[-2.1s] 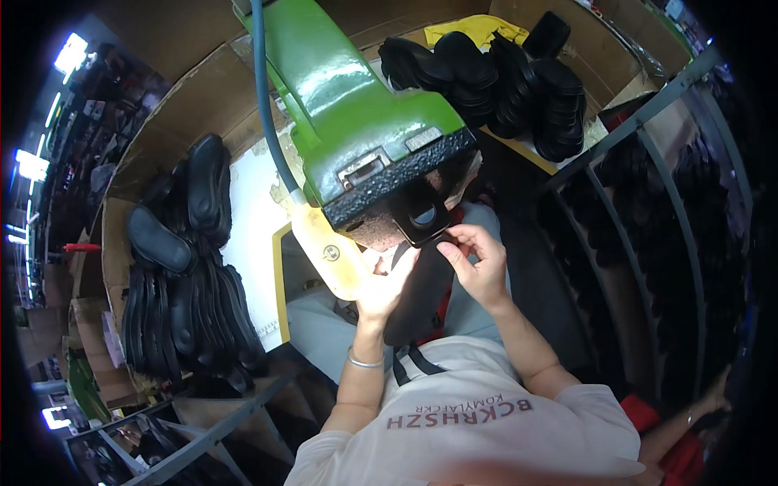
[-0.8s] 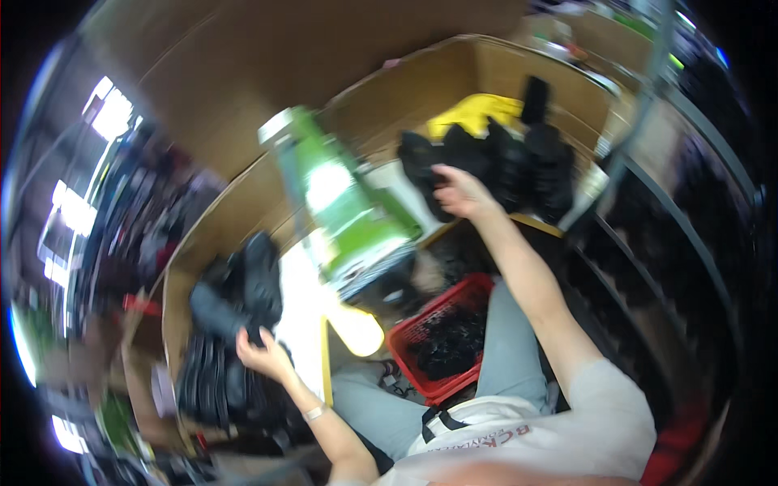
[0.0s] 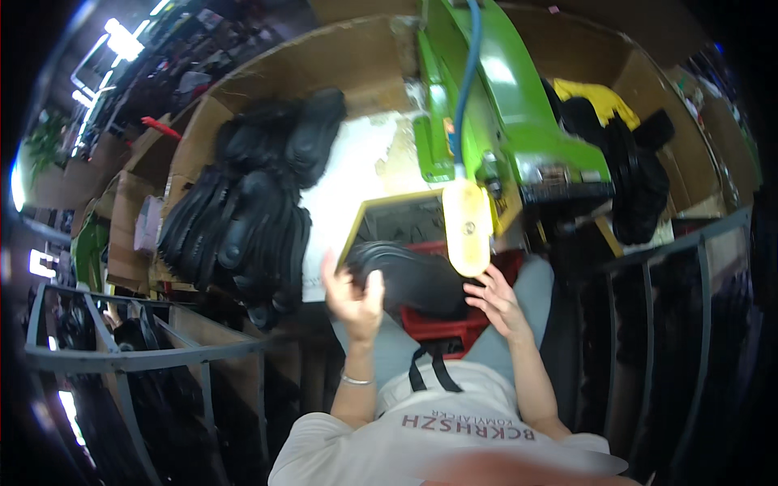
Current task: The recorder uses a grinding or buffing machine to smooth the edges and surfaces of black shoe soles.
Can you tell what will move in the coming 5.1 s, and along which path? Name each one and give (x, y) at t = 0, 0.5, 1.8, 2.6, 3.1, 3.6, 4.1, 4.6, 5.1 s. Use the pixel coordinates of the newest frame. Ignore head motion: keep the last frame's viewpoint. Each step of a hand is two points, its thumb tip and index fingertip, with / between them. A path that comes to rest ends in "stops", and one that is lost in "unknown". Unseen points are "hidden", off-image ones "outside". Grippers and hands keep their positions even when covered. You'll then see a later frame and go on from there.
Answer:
black shoe sole: (410, 278) (503, 307) (532, 277) (473, 301) (517, 309) (502, 278) (533, 284) (499, 277) (474, 301)
left hand: (375, 276)/(334, 246) (515, 268)/(505, 281) (485, 281)/(481, 264) (461, 305)/(462, 287) (486, 295)/(481, 278) (453, 275)/(450, 256) (496, 279)/(478, 251) (438, 267)/(432, 254) (441, 337)/(428, 328)
right hand: (486, 291)/(486, 264) (480, 353)/(481, 326) (585, 267)/(597, 254) (487, 272)/(498, 252) (548, 350)/(552, 337) (557, 245)/(556, 244) (603, 263)/(603, 256) (558, 247)/(559, 240) (485, 268)/(502, 243)

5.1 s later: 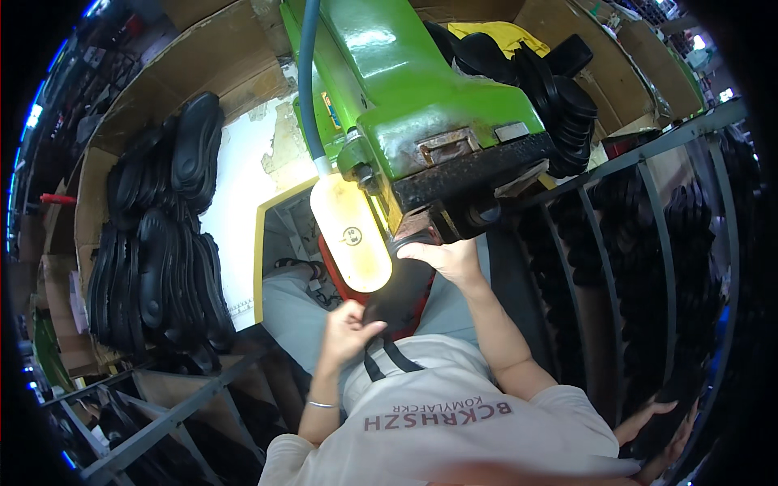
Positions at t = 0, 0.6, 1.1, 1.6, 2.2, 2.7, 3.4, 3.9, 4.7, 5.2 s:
black shoe sole: (401, 289) (425, 287) (564, 50) (575, 80) hidden hidden hidden hidden hidden hidden
stack of black soles: (560, 112) (560, 112) (560, 112) (560, 112) (543, 111) (536, 110) (525, 220) (540, 332) (572, 324) (582, 330)
left hand: (383, 324)/(367, 320) (414, 281)/(397, 263) (436, 248)/(436, 237) (493, 157)/(491, 155) (505, 111)/(501, 121) (520, 70)/(521, 84) (498, 206)/(497, 196) (524, 324)/(532, 288) (586, 291)/(578, 294) (595, 288)/(590, 286)
right hand: (403, 248)/(415, 215) (403, 261)/(420, 229) (556, 71)/(599, 67) (558, 93)/(575, 94) (584, 99)/(585, 124) (583, 99)/(576, 121) (565, 261)/(566, 235) (554, 377)/(570, 353) (606, 337)/(604, 333) (615, 332)/(613, 332)

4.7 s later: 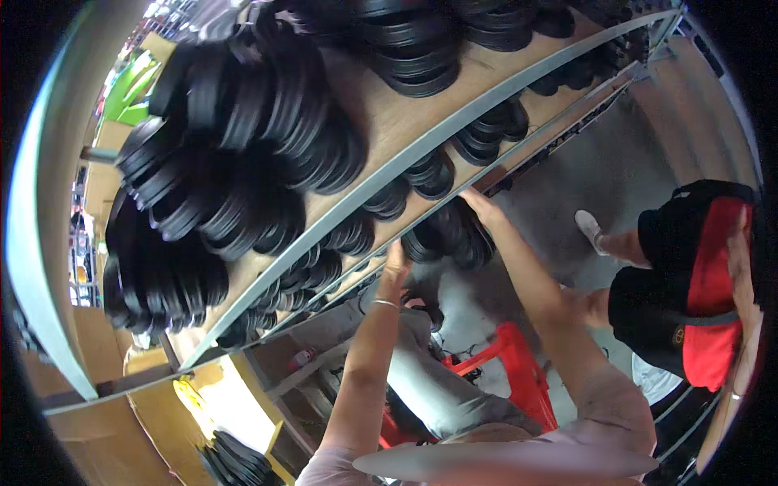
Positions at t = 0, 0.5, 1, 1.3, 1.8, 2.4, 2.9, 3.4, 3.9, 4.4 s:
stack of black soles: (447, 233) (455, 211) hidden hidden hidden hidden hidden hidden hidden hidden
stack of black soles: (237, 462) (237, 462) (237, 462) (237, 462) (237, 462) (241, 468) (285, 441) (464, 315) (516, 192) (495, 179)
left hand: (396, 224)/(407, 220) (386, 221)/(389, 212) (372, 298)/(381, 288) (335, 412)/(343, 399) outside outside/(241, 472) (294, 479)/(297, 455) (452, 371)/(443, 337) (487, 183)/(478, 179) (453, 150)/(457, 142)
right hand: (453, 192)/(450, 175) (442, 165)/(447, 151) (440, 179)/(452, 174) (452, 183)/(455, 178) (266, 429)/(258, 412) (212, 465)/(227, 456) (280, 456)/(291, 399) (522, 337)/(513, 305) (551, 161)/(533, 161) (508, 104)/(503, 108)

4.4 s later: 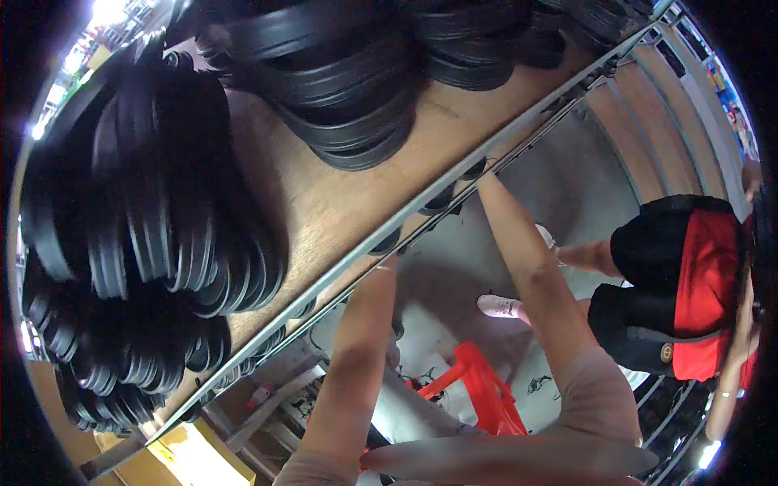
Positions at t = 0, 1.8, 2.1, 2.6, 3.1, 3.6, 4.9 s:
left hand: (397, 185)/(402, 173) outside unknown
right hand: (458, 127)/(451, 129) outside (364, 467)/(363, 466) (369, 464)/(370, 464) outside outside outside

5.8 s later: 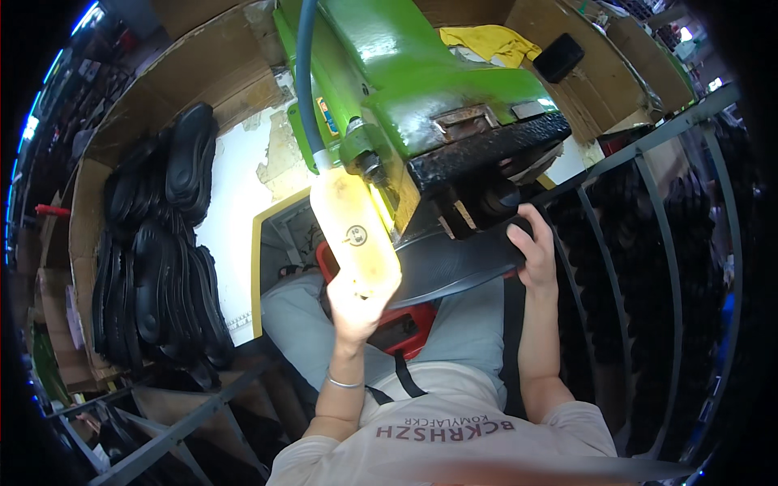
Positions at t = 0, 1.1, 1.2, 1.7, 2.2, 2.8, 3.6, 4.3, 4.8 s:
black shoe sole: (447, 262) (536, 117) (452, 72) (422, 95) stops
black shoe sole: (190, 152) (190, 152) (189, 152) (208, 260) (434, 289) (467, 280) (419, 275) (448, 245) (403, 281)
left hand: (396, 278)/(382, 260) (207, 201)/(177, 197) (196, 178)/(166, 181) (224, 277)/(209, 265) (421, 289)/(407, 263) (426, 264)/(420, 255) (356, 305)/(344, 282) (407, 257)/(381, 245) (359, 303)/(329, 308)
right hand: (512, 227)/(510, 217) (540, 125)/(547, 122) (478, 112)/(492, 106) (412, 227)/(402, 232) (467, 316)/(463, 295) (500, 313)/(506, 275) (469, 244)/(472, 214) (500, 219)/(510, 201) (447, 248)/(455, 225)

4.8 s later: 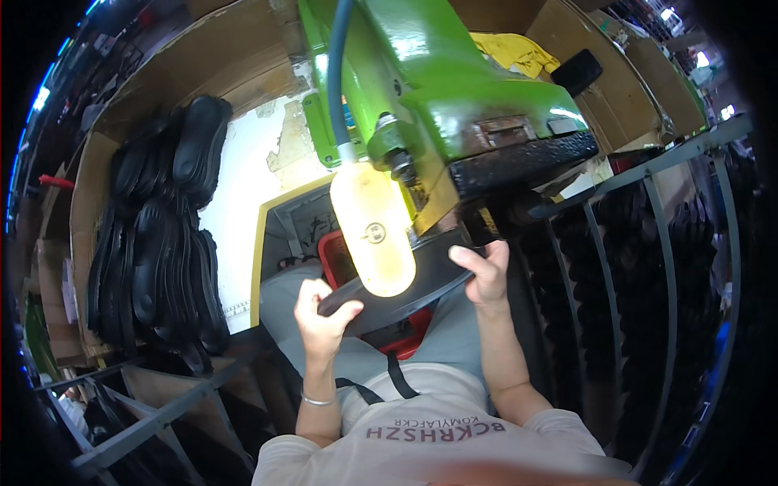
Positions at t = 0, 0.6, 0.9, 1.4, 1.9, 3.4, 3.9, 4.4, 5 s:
black shoe sole: (407, 282) (416, 297) (414, 294) (462, 286) (431, 264) (490, 79) (490, 79) (490, 79) hidden
black shoe sole: (201, 143) (201, 143) (201, 143) (201, 143) (201, 143) (203, 169) (444, 292) (472, 274) (414, 270)
left hand: (360, 300)/(330, 303) (413, 266)/(410, 266) (406, 266)/(402, 265) (409, 279)/(407, 268) (356, 267)/(349, 248) (198, 196)/(178, 202) (443, 272)/(444, 269) (421, 268)/(414, 258) (335, 283)/(330, 262)
right hand: (454, 252)/(463, 230) (454, 245)/(463, 234) (433, 255)/(449, 236) (507, 316)/(510, 299) (488, 223)/(486, 209) (474, 156)/(485, 143) (442, 333)/(438, 310) (518, 288)/(524, 258) (473, 237)/(485, 204)

